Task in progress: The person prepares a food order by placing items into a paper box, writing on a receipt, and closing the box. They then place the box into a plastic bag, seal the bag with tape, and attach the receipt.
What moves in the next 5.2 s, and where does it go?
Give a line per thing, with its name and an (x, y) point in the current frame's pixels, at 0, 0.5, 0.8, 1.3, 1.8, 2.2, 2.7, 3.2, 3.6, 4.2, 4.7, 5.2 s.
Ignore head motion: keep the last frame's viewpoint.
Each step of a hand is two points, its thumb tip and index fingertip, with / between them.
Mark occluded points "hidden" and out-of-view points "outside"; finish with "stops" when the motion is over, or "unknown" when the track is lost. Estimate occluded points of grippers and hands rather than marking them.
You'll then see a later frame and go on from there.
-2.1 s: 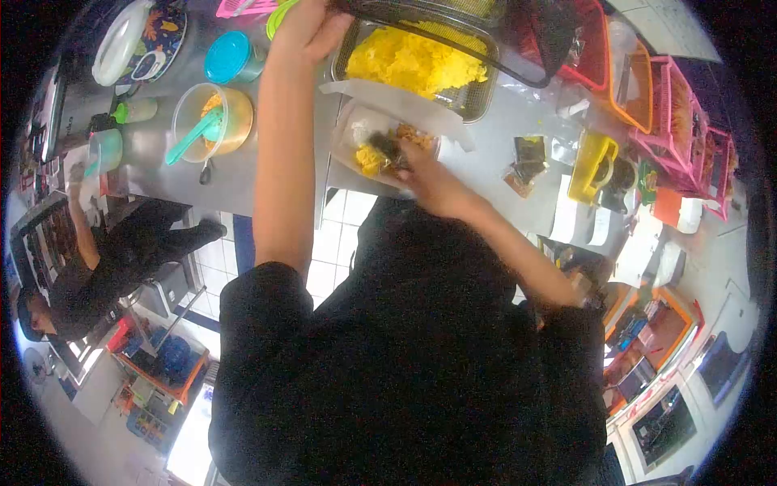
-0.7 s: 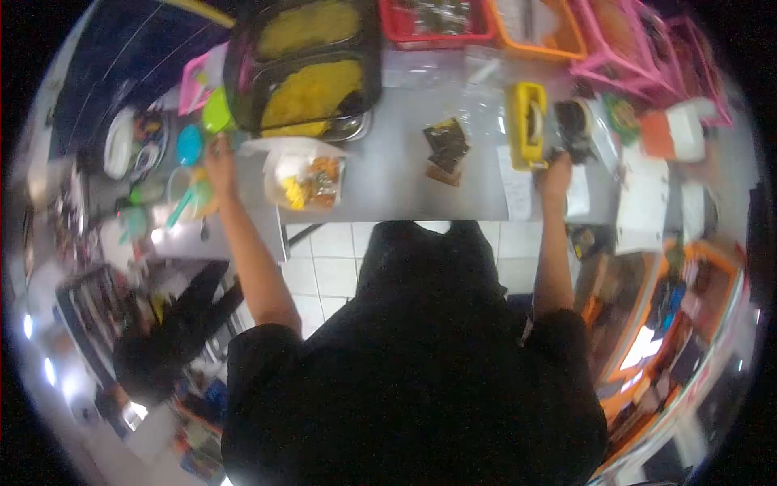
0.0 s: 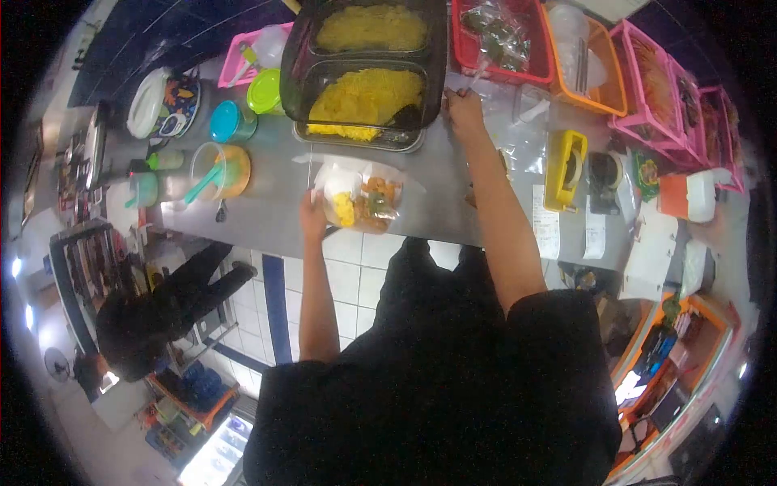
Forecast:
white and yellow paper food box: (361, 197) (382, 196) (380, 197) (428, 177) stops
pen: (467, 87) (450, 107) (522, 173) (609, 293) (612, 251) (608, 252) (604, 258) (606, 260) (606, 261) (604, 259) (597, 261) (599, 218)
portion of scrambled egg: (344, 209) (374, 214) (371, 214) (418, 202) (425, 200) stops
left hand: (320, 192)/(316, 188) (329, 202)/(333, 199) (335, 202)/(340, 200) (391, 220)/(391, 215) (596, 251)/(600, 236) (595, 247)/(599, 230) stops
right hand: (446, 95)/(449, 99) (438, 94)/(440, 97) (456, 120)/(453, 131) (621, 283)/(610, 273) (610, 242)/(612, 238) (601, 243)/(606, 240) (599, 244)/(604, 242) (599, 245)/(605, 243) (599, 246)/(604, 244) (596, 242)/(602, 240) (592, 243)/(597, 240) (634, 232)/(640, 219)

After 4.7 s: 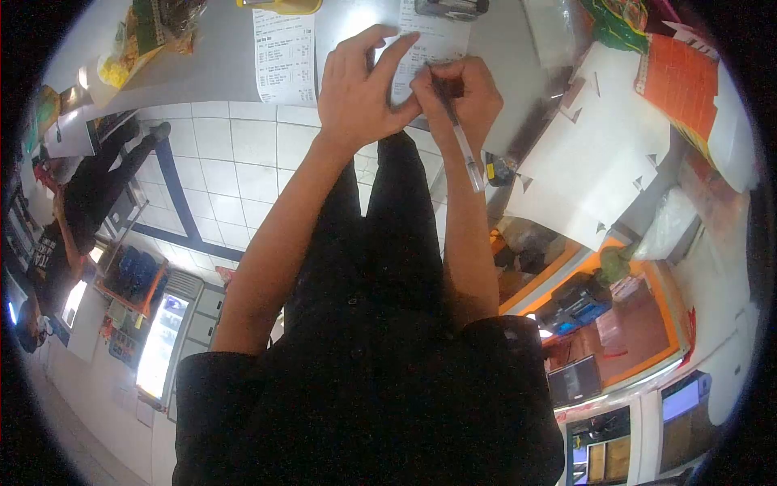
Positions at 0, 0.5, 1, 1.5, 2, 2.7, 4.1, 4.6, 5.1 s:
white and yellow paper food box: (121, 44) (121, 44) (121, 44) (125, 39) (161, 28) (114, 41) (188, 30) (192, 29) (187, 33)
pen: (458, 128) (473, 41) stops
left hand: (415, 89)/(417, 40) (415, 96)/(418, 42) (82, 152)/(61, 137) unknown
right hand: (415, 79)/(435, 77) (550, 82)/(572, 54) (350, 101)/(369, 57) (119, 64)/(118, 43) (117, 27)/outside unknown

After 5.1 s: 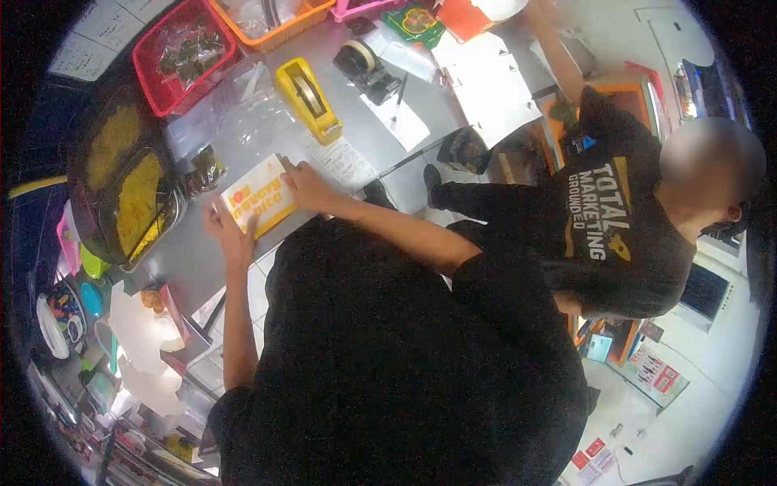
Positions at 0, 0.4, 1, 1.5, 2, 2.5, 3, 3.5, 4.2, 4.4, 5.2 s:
white and yellow paper food box: (259, 198) (258, 205) (266, 198) (266, 181) (270, 179) (268, 181) (269, 179) (270, 176) (272, 180) (271, 184) (257, 193)
left hand: (252, 216)/(217, 196) (263, 228)/(235, 185) (267, 233)/(236, 186) (279, 208)/(246, 182) (280, 206)/(256, 180) (280, 205)/(254, 180) (280, 203)/(253, 179) (279, 206)/(254, 179) (272, 193)/(241, 173) (268, 180)/(250, 179) (223, 182)/(244, 179)
right hand: (282, 180)/(289, 161) (280, 220)/(245, 180) (283, 221)/(246, 191) (289, 174)/(273, 149) (327, 109)/(322, 120) (339, 140)/(338, 152) (320, 166)/(332, 180) (286, 199)/(303, 209) (292, 198)/(301, 203) (299, 199)/(298, 197) (270, 204)/(274, 208)

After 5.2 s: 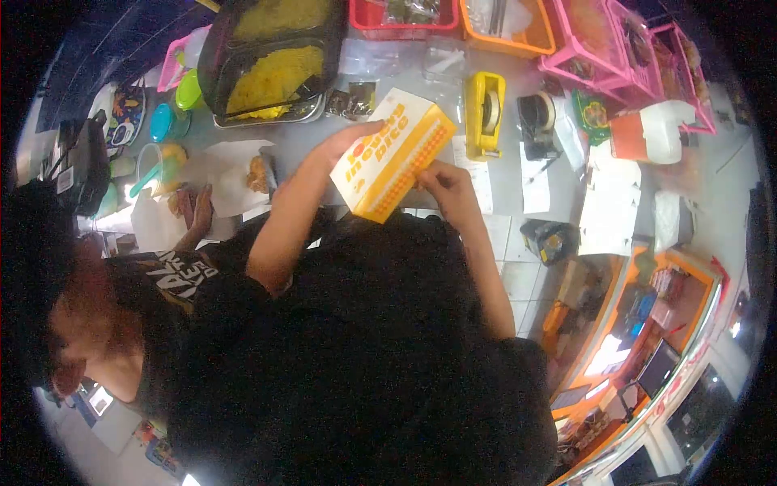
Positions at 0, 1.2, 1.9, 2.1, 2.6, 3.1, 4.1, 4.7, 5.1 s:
white and yellow paper food box: (392, 154) (409, 150) stops
clear plastic bag: hidden hidden (674, 229) (674, 229) (669, 225) (674, 249) (661, 315) (605, 315) (568, 300)
left hand: (383, 124)/(398, 136) (394, 141)/(375, 128) (511, 239)/(506, 242) (494, 250)/(489, 253) (519, 253)/(510, 255) (596, 235)/(589, 231) (676, 298)/(674, 279) (524, 175)/(568, 215) (489, 254)/(495, 247)
right hand: (418, 176)/(416, 181) (563, 228)/(561, 224) (691, 291)/(692, 287) (676, 239)/(676, 233) (660, 227)/(659, 226) (692, 236)/(690, 234) (674, 317)/(679, 304) (640, 340)/(627, 328) (624, 338)/(610, 320)

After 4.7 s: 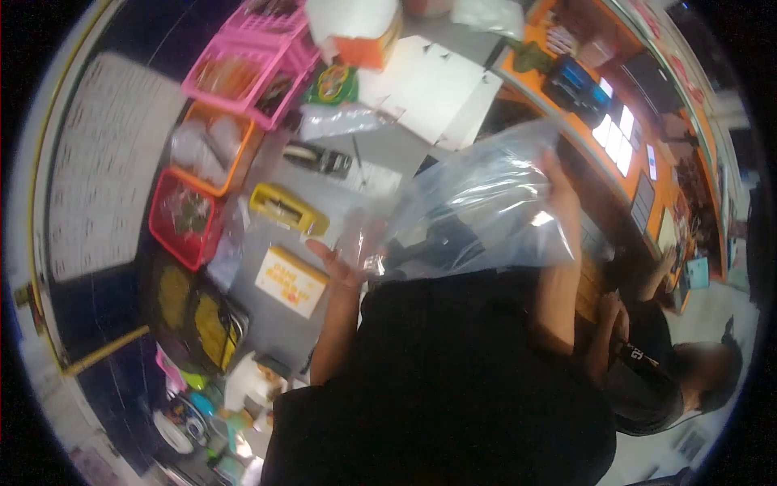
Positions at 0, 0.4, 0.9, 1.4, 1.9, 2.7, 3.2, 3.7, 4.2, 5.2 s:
white and yellow paper food box: (291, 282) (291, 282) (291, 282) (291, 282) (291, 282) (291, 282) (291, 282) (291, 282) (291, 282) (319, 325)
clear plastic bag: (474, 207) (419, 257) (309, 359) (330, 398) (323, 376) (307, 353) (272, 338) outside (330, 448) (246, 426)
left hand: (297, 245)/(349, 210) (337, 311)/(344, 295) (309, 431)/(305, 418) (349, 409)/(348, 416) (317, 411)/(318, 399) (314, 400)/(307, 404) (317, 393)/(306, 397) (400, 432)/(400, 433) (359, 468)/(373, 460) (230, 417)/(239, 410)
right hand: (550, 152)/(527, 163) (528, 182)/(502, 186) (311, 291)/(296, 265) (350, 376)/(343, 370) (345, 355)/(325, 345) (286, 313)/(283, 308) (273, 298)/(265, 302) outside (323, 418)/(297, 412) (296, 331)/(297, 335)

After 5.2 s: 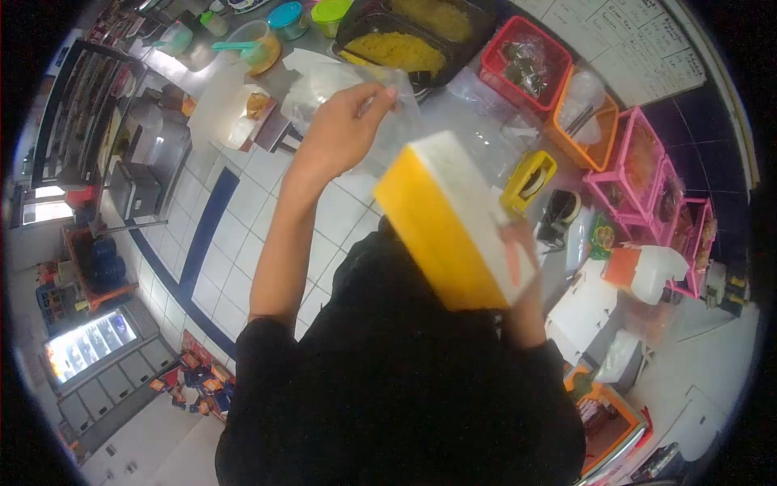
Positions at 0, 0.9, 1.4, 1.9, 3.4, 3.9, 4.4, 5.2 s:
white and yellow paper food box: (455, 225) (311, 192) (274, 160) (248, 138) (378, 82) (463, 118) (513, 140) (487, 146)
clear plastic bag: (364, 115) (247, 95) (213, 89) (187, 94) (323, 41) (423, 76) (484, 103) (463, 142)
left hand: (389, 96)/(381, 106) (224, 117)/(238, 100) (262, 161)/(283, 136) (210, 153)/(220, 123) (293, 95)/(283, 96) (408, 142)/(407, 129) (460, 176)/(457, 169) (416, 182)/(426, 184)
right hand: (489, 224)/(466, 210) (344, 198)/(300, 180) (274, 185)/(276, 101) (237, 181)/(255, 89) (401, 79)/(377, 65) (451, 119)/(486, 101) (507, 140)/(524, 132) (485, 135)/(534, 148)

